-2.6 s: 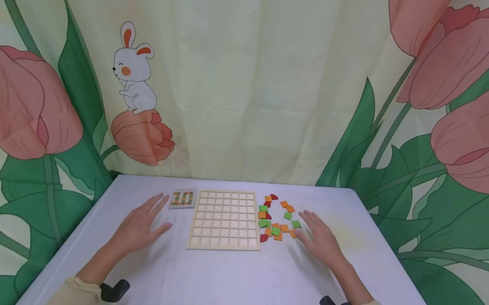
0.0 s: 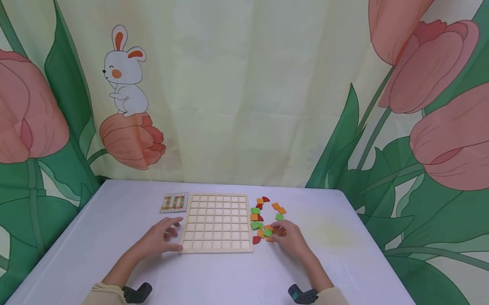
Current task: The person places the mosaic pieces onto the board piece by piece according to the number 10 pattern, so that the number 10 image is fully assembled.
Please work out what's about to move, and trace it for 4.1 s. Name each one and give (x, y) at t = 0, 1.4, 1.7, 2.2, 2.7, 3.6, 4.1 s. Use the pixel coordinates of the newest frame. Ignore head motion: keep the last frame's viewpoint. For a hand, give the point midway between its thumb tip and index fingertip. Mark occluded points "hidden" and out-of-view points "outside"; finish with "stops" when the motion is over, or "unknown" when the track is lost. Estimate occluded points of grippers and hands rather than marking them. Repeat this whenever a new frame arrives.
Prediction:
green square tile: (258, 225) (258, 225) (258, 225) (257, 226) (247, 221) (225, 209) (217, 208)
right hand: (273, 233) (270, 236) (270, 237) (262, 229) (248, 223) (227, 211) (219, 209)

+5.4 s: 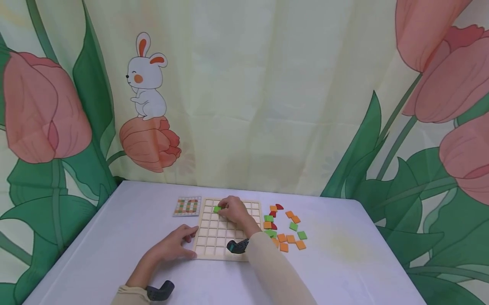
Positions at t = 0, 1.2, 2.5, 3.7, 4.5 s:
right hand: (220, 211) (223, 208) (264, 217) (269, 225) (268, 227)

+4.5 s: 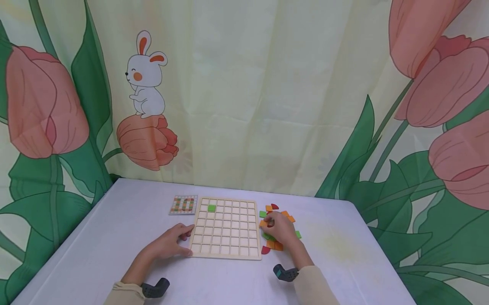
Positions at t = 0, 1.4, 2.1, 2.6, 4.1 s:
orange square tile: (264, 225) (239, 218) (227, 216) (223, 214) (211, 208)
right hand: (264, 227) (240, 219) (229, 217) (224, 215) (215, 210)

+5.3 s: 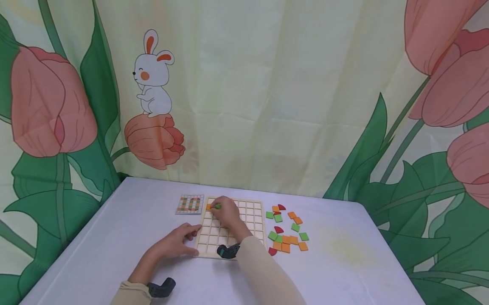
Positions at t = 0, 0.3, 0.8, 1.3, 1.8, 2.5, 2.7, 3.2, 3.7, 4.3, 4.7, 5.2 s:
orange square tile: (277, 246) (277, 246) (277, 246) (277, 246) (277, 246) (277, 246) (277, 246) (277, 246) (277, 247) (276, 246) (270, 241) (263, 237)
right hand: (212, 210) (215, 207) (221, 210) (228, 214) (243, 219) (266, 227) (272, 233) (279, 244) (277, 249) (277, 247) (270, 243) (264, 238)

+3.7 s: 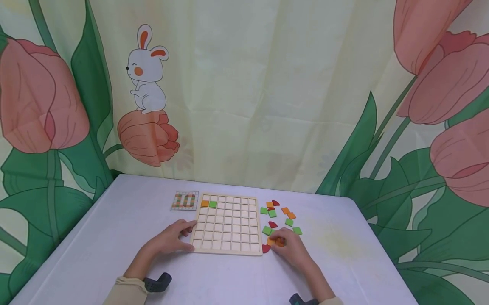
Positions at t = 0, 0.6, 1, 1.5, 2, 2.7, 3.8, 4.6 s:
orange square tile: (271, 241) (270, 240) (264, 236) (257, 232) (249, 227) (238, 222) (223, 219) (215, 215)
right hand: (271, 244) (271, 241) (265, 237) (258, 233) (250, 229) (240, 224) (224, 221) (216, 218)

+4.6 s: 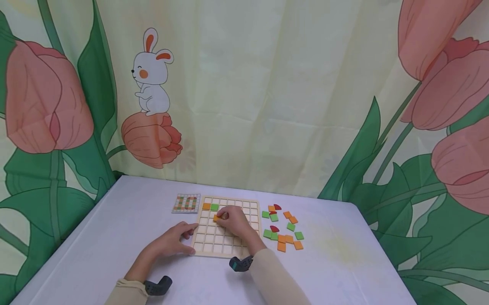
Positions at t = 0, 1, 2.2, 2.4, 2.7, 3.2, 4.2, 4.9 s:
right hand: (217, 220) (214, 217) (230, 216) (234, 217) (239, 218) (251, 220) (268, 234) (262, 229)

